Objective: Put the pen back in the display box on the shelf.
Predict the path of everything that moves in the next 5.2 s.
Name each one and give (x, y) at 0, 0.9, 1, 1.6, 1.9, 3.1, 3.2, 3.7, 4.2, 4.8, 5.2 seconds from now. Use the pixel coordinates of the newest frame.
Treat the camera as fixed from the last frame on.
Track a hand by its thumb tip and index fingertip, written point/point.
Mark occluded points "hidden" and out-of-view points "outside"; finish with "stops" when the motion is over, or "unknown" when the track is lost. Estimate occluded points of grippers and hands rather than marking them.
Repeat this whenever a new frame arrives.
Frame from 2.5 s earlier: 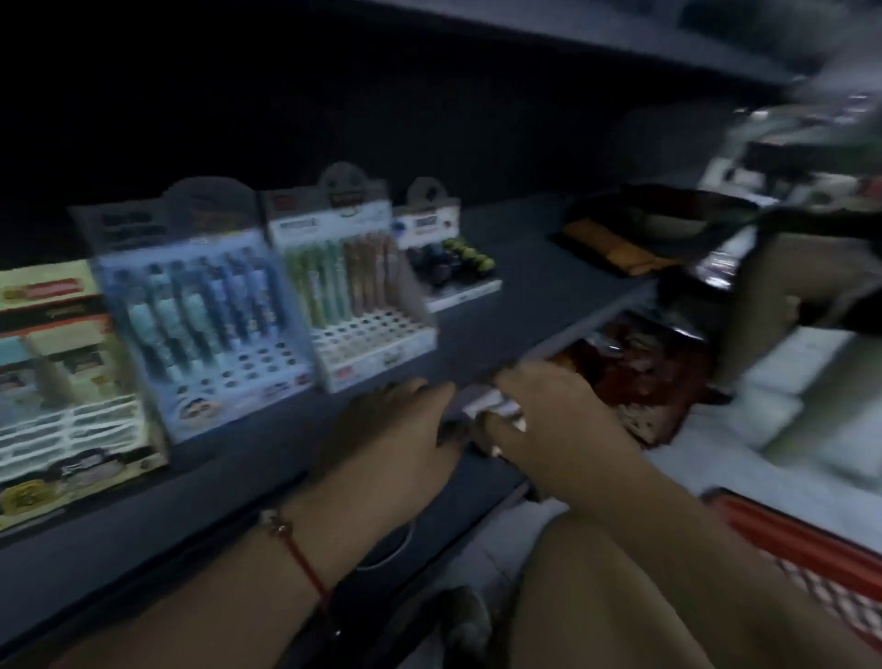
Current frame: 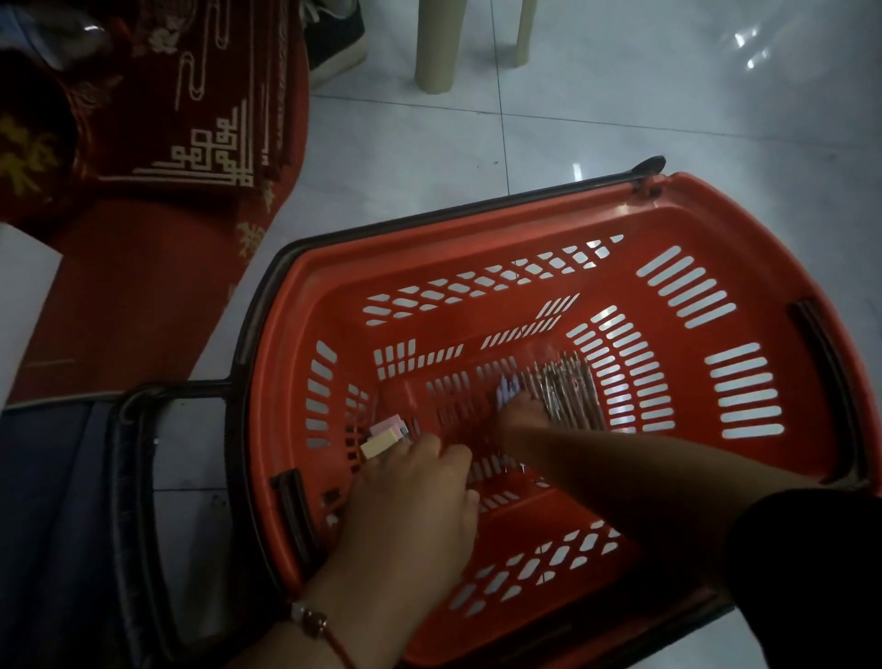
blue cartoon pen: (507, 392) (474, 447) (473, 446) hidden hidden hidden hidden hidden hidden hidden hidden
left hand: (488, 467)/(483, 438) (463, 450)/(458, 415) (442, 443)/(442, 389) unknown
right hand: (491, 437)/(509, 424) (462, 462)/(462, 468) (458, 456)/(454, 475) unknown

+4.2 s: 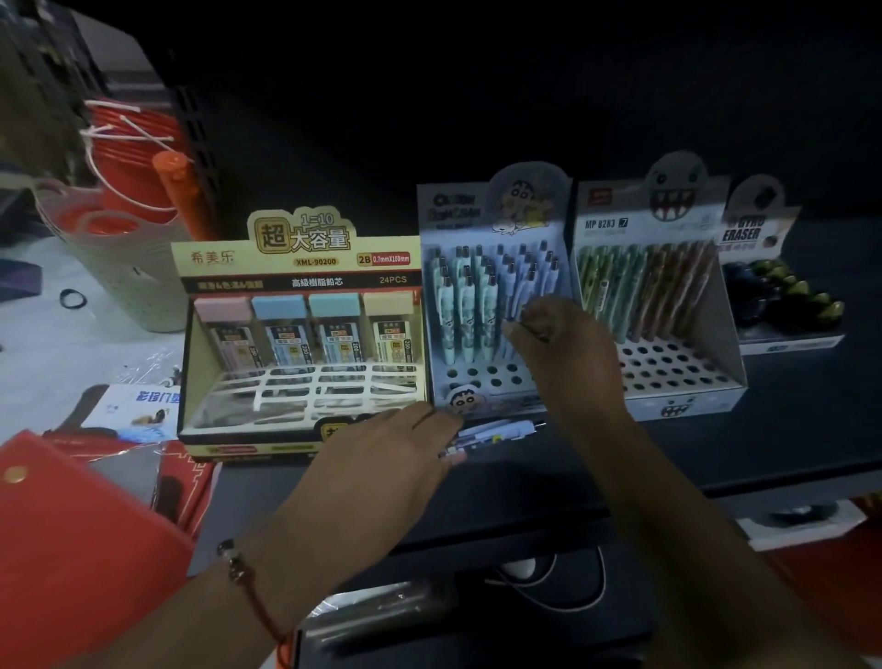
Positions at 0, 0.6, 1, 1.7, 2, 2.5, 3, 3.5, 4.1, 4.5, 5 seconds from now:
mint cartoon pen: hidden hidden hidden (657, 348) (632, 334) (547, 324) (507, 332) (496, 329) stops
blue cartoon pen: hidden hidden hidden (558, 393) (562, 420) (557, 434) (546, 436) (535, 427) (541, 417) (561, 433) (585, 423)
blue cartoon pen: (489, 435) (515, 393) (575, 343) (578, 404) (576, 428) (559, 443) (546, 445) (535, 436) (544, 428) (557, 442) (579, 438)
left hand: (454, 466)/(456, 425) (489, 410)/(482, 389) (569, 362)/(539, 383) (569, 410)/(526, 431) (569, 437)/(540, 427) (550, 440)/(546, 419) (540, 435)/(534, 419) (530, 427)/(524, 415) (535, 420)/(527, 414) (557, 436)/(557, 429) (568, 435)/(569, 405)
right hand: (509, 320)/(519, 319) (534, 320)/(523, 331) (613, 329)/(593, 345) (704, 311)/(675, 324) (671, 302)/(654, 313) (562, 302)/(554, 300) (505, 307)/(501, 306) (494, 321)/(506, 344) (538, 357)/(531, 364) (579, 446)/(570, 427) (625, 410)/(617, 418)

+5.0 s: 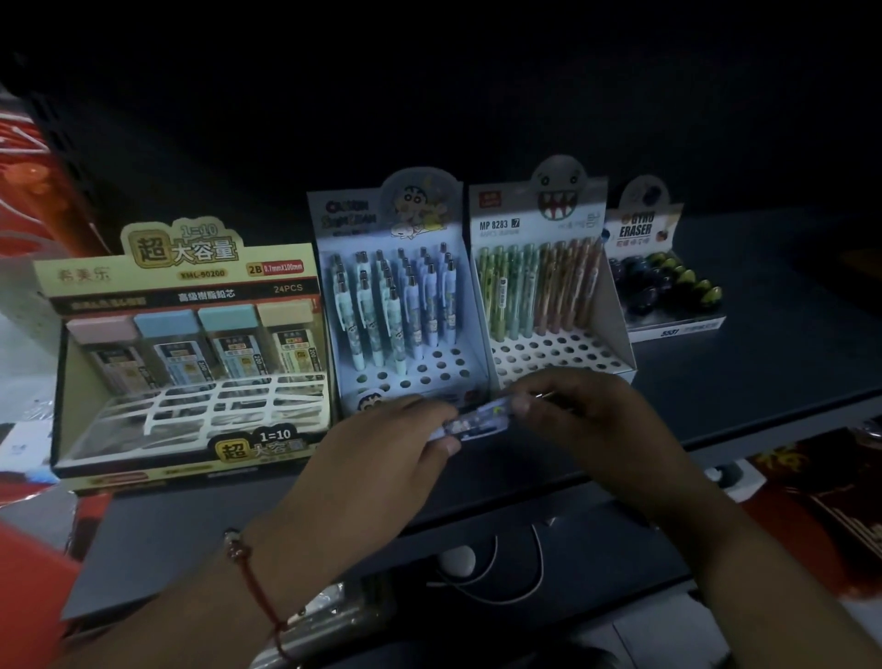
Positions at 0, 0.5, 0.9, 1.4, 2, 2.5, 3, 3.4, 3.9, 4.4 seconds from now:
blue cartoon pen: (475, 417) (526, 377) (532, 327) (465, 312) (439, 317) stops
blue cartoon pen: (471, 432) (458, 415) (447, 405) (438, 412) (435, 413) (444, 407) (493, 393) (535, 337) (459, 318) (454, 316)
left hand: (459, 429)/(464, 401) (446, 412)/(452, 394) (432, 407)/(447, 380) (428, 411)/(444, 387) (423, 412)/(438, 389) (429, 410)/(442, 387) (464, 413)/(475, 384) (488, 444)/(477, 392) (475, 444)/(455, 393) (465, 447)/(451, 388)
right hand: (511, 400)/(504, 409) (577, 319)/(561, 338) (577, 287)/(560, 285) (484, 283)/(474, 274) (442, 290)/(455, 329) (443, 317)/(443, 300) (505, 400)/(493, 391) (575, 305)/(557, 309) (461, 293)/(459, 311) (455, 293)/(469, 307)

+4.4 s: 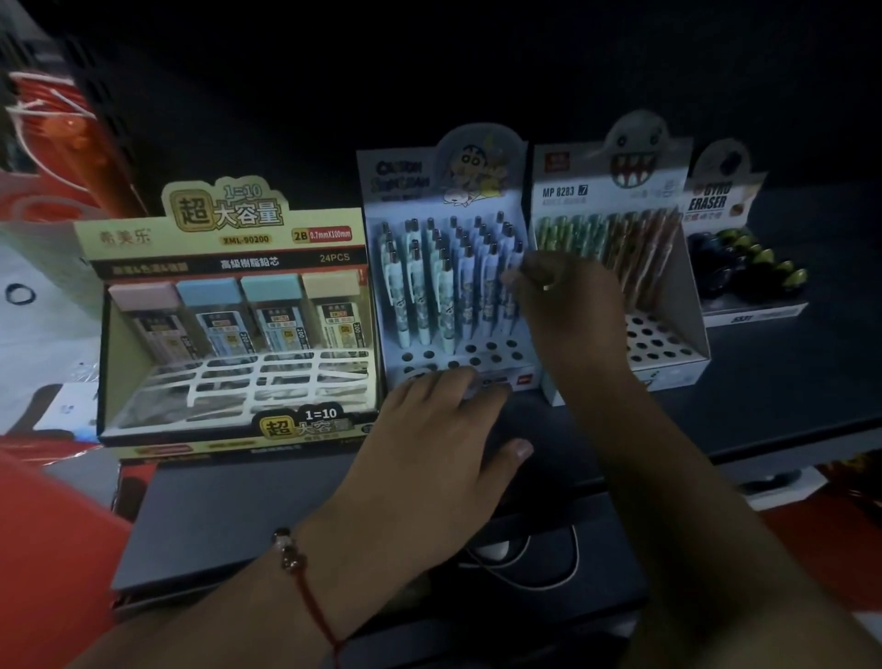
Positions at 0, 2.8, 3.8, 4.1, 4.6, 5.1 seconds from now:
slim pink pen: hidden hidden hidden hidden outside (665, 330)
slim pink pen: hidden hidden hidden outside outside (551, 459)
slim pink pen: hidden hidden hidden outside outside (545, 467)
slim teal pen: hidden hidden outside outside (773, 568) (543, 478)
slim green pen: hidden hidden hidden outside (776, 551) hidden
left hand: (527, 437)/(509, 372) outside unknown
right hand: (514, 267)/(526, 283) outside unknown

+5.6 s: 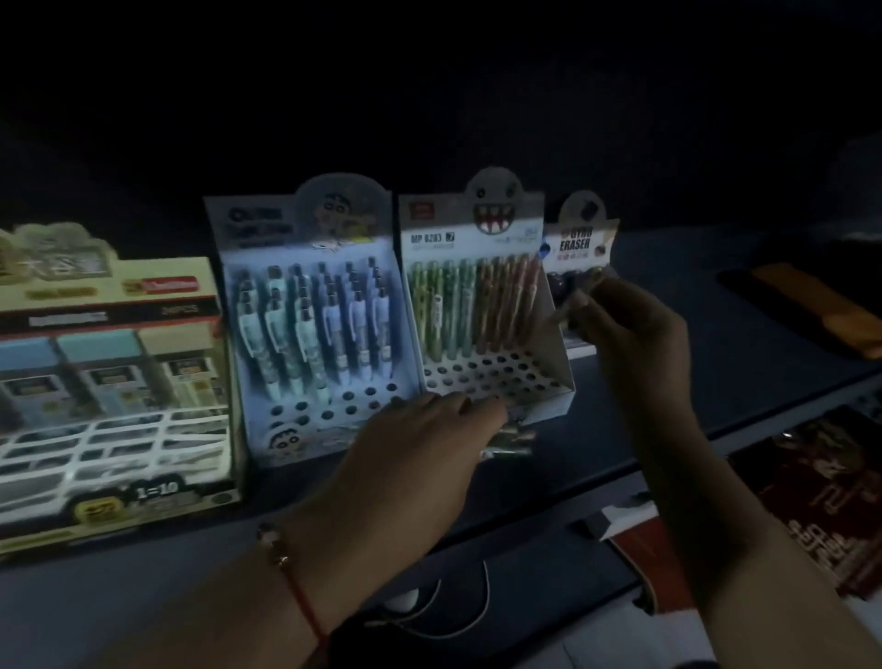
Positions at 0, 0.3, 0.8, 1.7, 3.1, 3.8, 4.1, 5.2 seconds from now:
slim pink pen: (562, 313) (533, 318) (526, 317) (533, 310) hidden hidden hidden hidden
slim pink pen: (507, 436) (486, 440) (477, 421) (542, 352) (505, 326) (496, 324) stops
slim pink pen: (504, 443) (485, 445) (473, 428) (454, 391) (474, 435) (466, 426) (463, 423) (531, 400)
slim teal pen: (504, 451) (478, 456) (467, 444) (442, 412) (472, 454) (461, 444) (458, 439) (475, 448)
slim green pen: hidden hidden hidden (441, 401) hidden hidden hidden (477, 439)
left hand: (463, 444)/(501, 414) (461, 450)/(479, 425) (436, 460)/(470, 407) (433, 413)/(460, 353) (466, 452)/(479, 414) (456, 434)/(471, 392) (454, 435)/(464, 395) (500, 448)/(489, 416)
right hand: (581, 299)/(569, 291) (538, 310)/(530, 304) (530, 305)/(524, 313) (605, 333)/(587, 348) (517, 300)/(508, 299) (502, 314)/(497, 314) (517, 324)/(505, 340) (568, 376)/(542, 371)

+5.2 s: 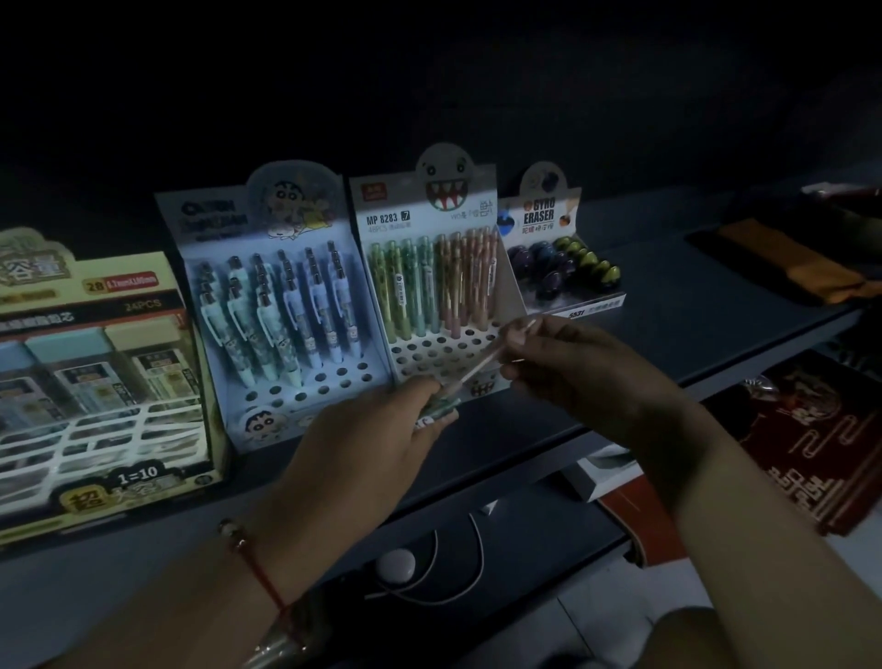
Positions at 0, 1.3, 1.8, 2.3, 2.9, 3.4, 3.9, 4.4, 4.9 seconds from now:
slim pink pen: (482, 361) (502, 293) (500, 291) stops
slim teal pen: (436, 412) (429, 413) (421, 411) (425, 417) (423, 403) (433, 433) (447, 432) (478, 392) (527, 304)
left hand: (457, 409)/(449, 382) (470, 399)/(446, 412) (457, 396)/(433, 414) (466, 407)/(441, 410) (463, 408)/(446, 380) (478, 439)/(454, 414) (493, 454)/(470, 409) (471, 421)/(455, 375) (445, 403)/(450, 346)
right hand: (515, 335)/(497, 336) (514, 270)/(507, 261) (506, 264)/(501, 262) (509, 274)/(503, 267) (430, 347)/(453, 389) (429, 418)/(431, 434) (452, 437)/(456, 446) (534, 350)/(517, 368) (567, 288)/(553, 293)

